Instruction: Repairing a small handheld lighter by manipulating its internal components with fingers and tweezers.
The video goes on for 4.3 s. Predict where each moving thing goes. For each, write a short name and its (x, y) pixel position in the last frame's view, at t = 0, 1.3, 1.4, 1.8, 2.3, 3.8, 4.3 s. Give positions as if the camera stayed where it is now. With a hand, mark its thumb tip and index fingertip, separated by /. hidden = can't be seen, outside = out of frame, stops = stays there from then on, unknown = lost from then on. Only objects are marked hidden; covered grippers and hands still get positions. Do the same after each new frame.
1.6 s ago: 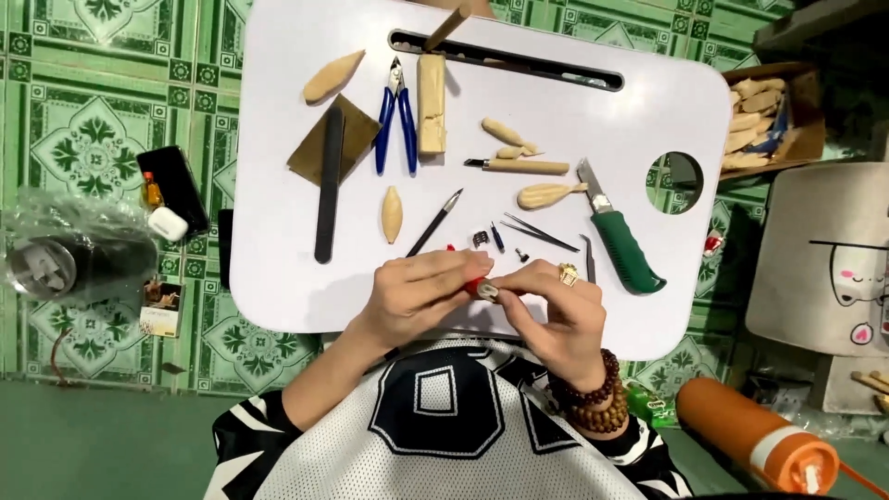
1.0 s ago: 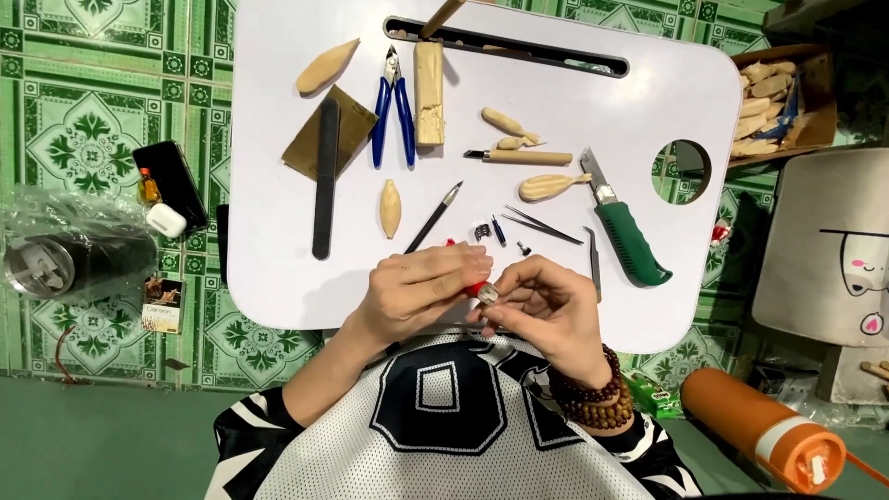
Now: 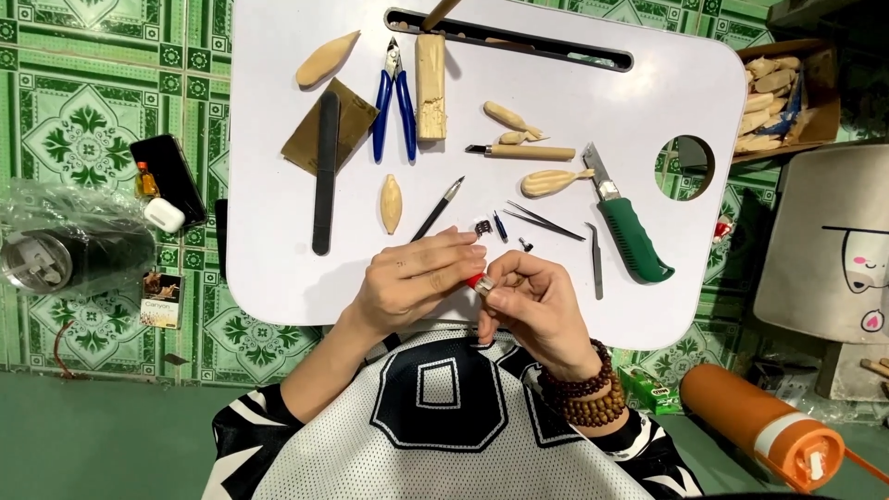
red lighter: (478, 282) (470, 295) (472, 294) (477, 303) (482, 303) (479, 300) (479, 308)
left hand: (472, 277)/(485, 267) (460, 297)/(473, 276) (462, 299)/(476, 277) (466, 308)/(481, 289) (477, 303)/(487, 286) (475, 303)/(489, 284) (477, 307)/(492, 291)
right hand: (490, 292)/(488, 288) (482, 297)/(478, 296) (484, 302)/(480, 299) (497, 314)/(495, 305) (494, 315)/(491, 316) (491, 306)/(492, 280) (493, 313)/(487, 302)

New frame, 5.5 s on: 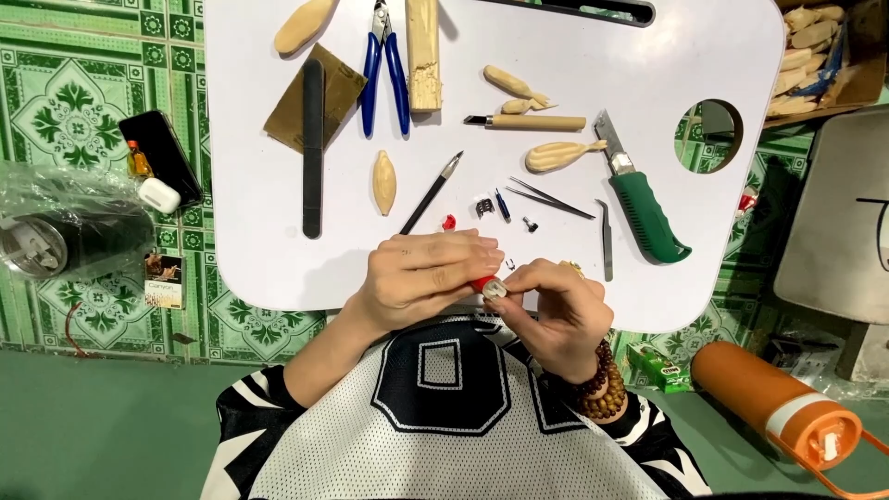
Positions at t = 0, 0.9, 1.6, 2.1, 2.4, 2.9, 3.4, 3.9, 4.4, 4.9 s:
red lighter: (489, 286) (490, 290) (486, 285) (479, 274) (472, 266) (474, 270) (471, 272) (469, 279) (468, 285) (475, 296)
left hand: (485, 284)/(501, 270) (484, 288)/(501, 274) (481, 282)/(497, 272) (473, 275)/(489, 261) (464, 266)/(477, 253) (457, 268)/(480, 254) (464, 267)/(478, 257) (460, 269)/(475, 262) (464, 282)/(481, 271) (472, 294)/(486, 284)
right hand: (492, 292)/(506, 280) (500, 289)/(499, 274) (492, 308)/(503, 285) (487, 290)/(492, 271) (483, 284)/(488, 274) (489, 275)/(486, 271) (489, 277)/(487, 276) (483, 283)/(480, 282) (477, 291)/(483, 278) (484, 303)/(486, 285)

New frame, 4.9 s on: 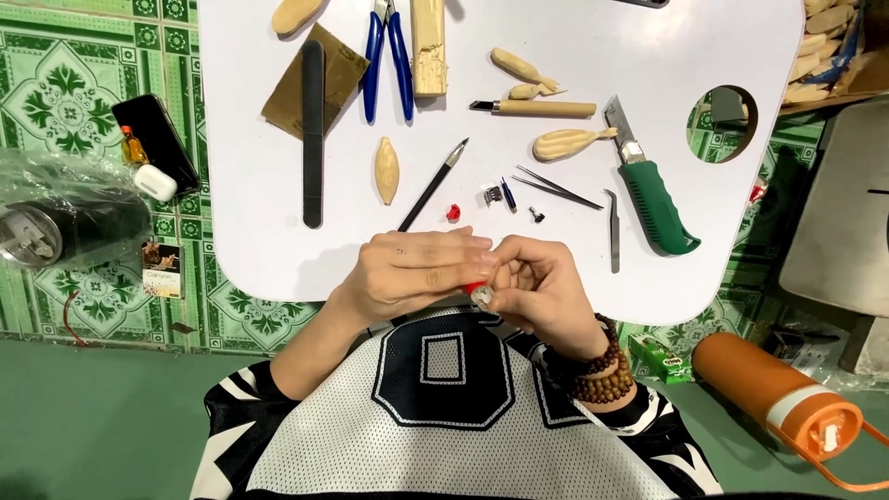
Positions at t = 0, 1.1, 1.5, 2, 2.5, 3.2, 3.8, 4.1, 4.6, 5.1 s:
red lighter: (478, 292) (484, 298) (487, 285) (489, 290) (488, 294) (489, 292) (491, 292) (492, 292) (491, 256) (487, 248)
left hand: (475, 290)/(490, 280) (485, 295)/(499, 282) (482, 287)/(497, 267) (481, 288)/(500, 273) (482, 290)/(501, 275) (483, 289)/(498, 274) (486, 288)/(504, 275) (484, 287)/(501, 274) (494, 277)/(500, 235) (487, 266)/(497, 227)
right hand: (487, 299)/(489, 280) (492, 308)/(498, 292) (493, 293)/(499, 272) (503, 295)/(499, 271) (505, 296)/(496, 286) (510, 294)/(505, 283) (502, 294)/(514, 284) (502, 296)/(513, 291) (505, 260)/(514, 248) (505, 258)/(514, 244)

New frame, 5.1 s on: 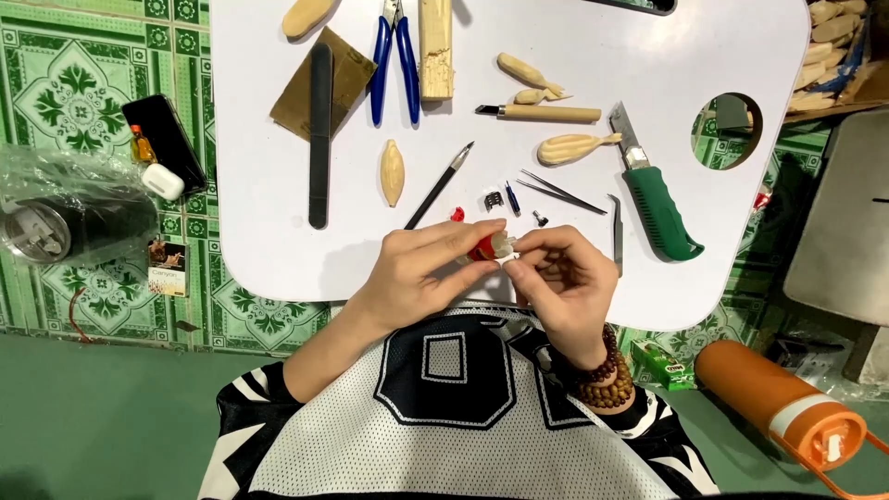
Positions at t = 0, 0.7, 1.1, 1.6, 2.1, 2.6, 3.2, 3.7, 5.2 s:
red lighter: (490, 247) (490, 273) (486, 280) (477, 297) (434, 253) (453, 274) (447, 268) (450, 272) (469, 278)
curved-tip tweezers: (617, 233) (617, 233) (617, 233) (617, 233) (616, 217) (634, 242) (560, 254) (557, 258) (518, 295)
tiny U-shaped metal clip: (518, 252) (518, 252) (518, 252) (518, 252) (518, 252) (518, 252) (518, 252) (514, 254) (479, 291)
left hand: (491, 264)/(501, 225) (486, 273)/(501, 255) (483, 281)/(496, 264) (473, 294)/(484, 279) (431, 260)/(447, 227) (480, 267)/(485, 255) (477, 271)/(481, 250) (478, 274)/(483, 254) (495, 319)/(500, 243)
right hand: (508, 257)/(517, 244) (499, 278)/(508, 273) (497, 284)/(500, 278) (486, 310)/(490, 301) (596, 222)/(617, 209) (624, 235)/(626, 224) (553, 265)/(548, 257) (549, 271)/(543, 264) (516, 316)/(519, 298)

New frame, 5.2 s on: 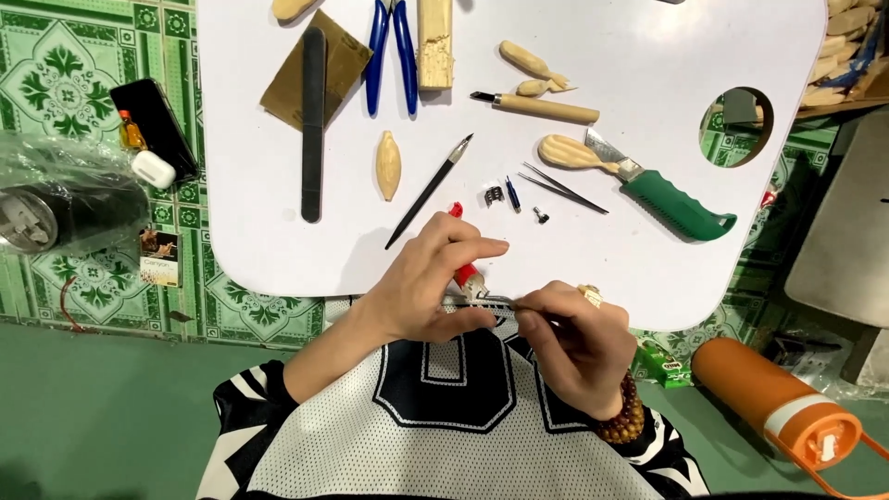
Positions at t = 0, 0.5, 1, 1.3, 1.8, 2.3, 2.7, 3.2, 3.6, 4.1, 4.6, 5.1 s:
red lighter: (469, 279) (439, 260) (446, 234) (440, 240) (460, 260) (474, 276) (477, 273) (480, 261) (487, 268) (491, 271) (477, 258) (441, 249)
curved-tip tweezers: (521, 307) (572, 254) (578, 229) (568, 203) (562, 240) (575, 246) (606, 265) (614, 269) (585, 315) (581, 331) (570, 276) (564, 244)
small dark blue igniter: (513, 194) (513, 194) (513, 194) (511, 198) (506, 241) (515, 238) (520, 251) (537, 250) (512, 291) (509, 298) hidden hidden
tiny U-shaped metal clip: (479, 296) (542, 230) (518, 222) stops
left hand: (496, 323)/(502, 244) (480, 253)/(480, 223) (478, 231)/(470, 204) (471, 247)/(456, 222) (502, 259)/(497, 235) (499, 248)/(511, 237) (488, 256)/(513, 241) (510, 252)/(531, 243) (523, 264)/(532, 266) (524, 271)/(529, 273) (517, 268)/(527, 260) (485, 246)/(485, 242)
right hand: (517, 320)/(521, 302) (575, 254)/(569, 255) (545, 233)/(556, 226) (511, 209)/(524, 198) (508, 251)/(517, 241) (517, 243)/(532, 231) (535, 249)/(543, 240) (542, 242)/(548, 234) (521, 283)/(524, 276) (520, 289)/(519, 284) (575, 265)/(604, 236) (551, 243)/(548, 241)

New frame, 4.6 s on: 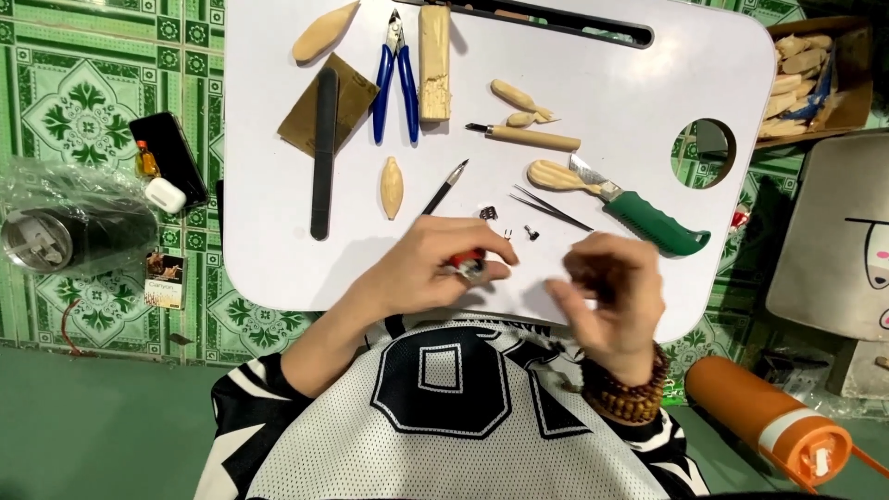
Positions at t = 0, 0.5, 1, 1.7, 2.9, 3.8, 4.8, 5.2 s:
red lighter: (468, 264) (435, 257) (437, 261) (449, 246) (423, 248) (420, 265) (482, 275) (473, 268)
curved-tip tweezers: (551, 275) (546, 253) (544, 251) (544, 253) (740, 271) (646, 330) (575, 320) (547, 325)
tiny U-shaped metal clip: (507, 233) (507, 233) (507, 233) (511, 236) hidden hidden (546, 284) hidden
left hand: (505, 273)/(513, 265) (475, 254)/(475, 250) (474, 254)/(475, 254) (475, 255)/(482, 227) (462, 238)/(470, 224) (455, 254)/(462, 248) (529, 280)/(543, 285) (527, 282)/(535, 280)
right hand: (557, 269)/(582, 243) (537, 255)/(534, 254) (532, 251)/(527, 255) (542, 253)/(535, 257) (750, 270)/(731, 273) (641, 340)/(628, 323) (551, 299)/(542, 290) (544, 299)/(531, 291)

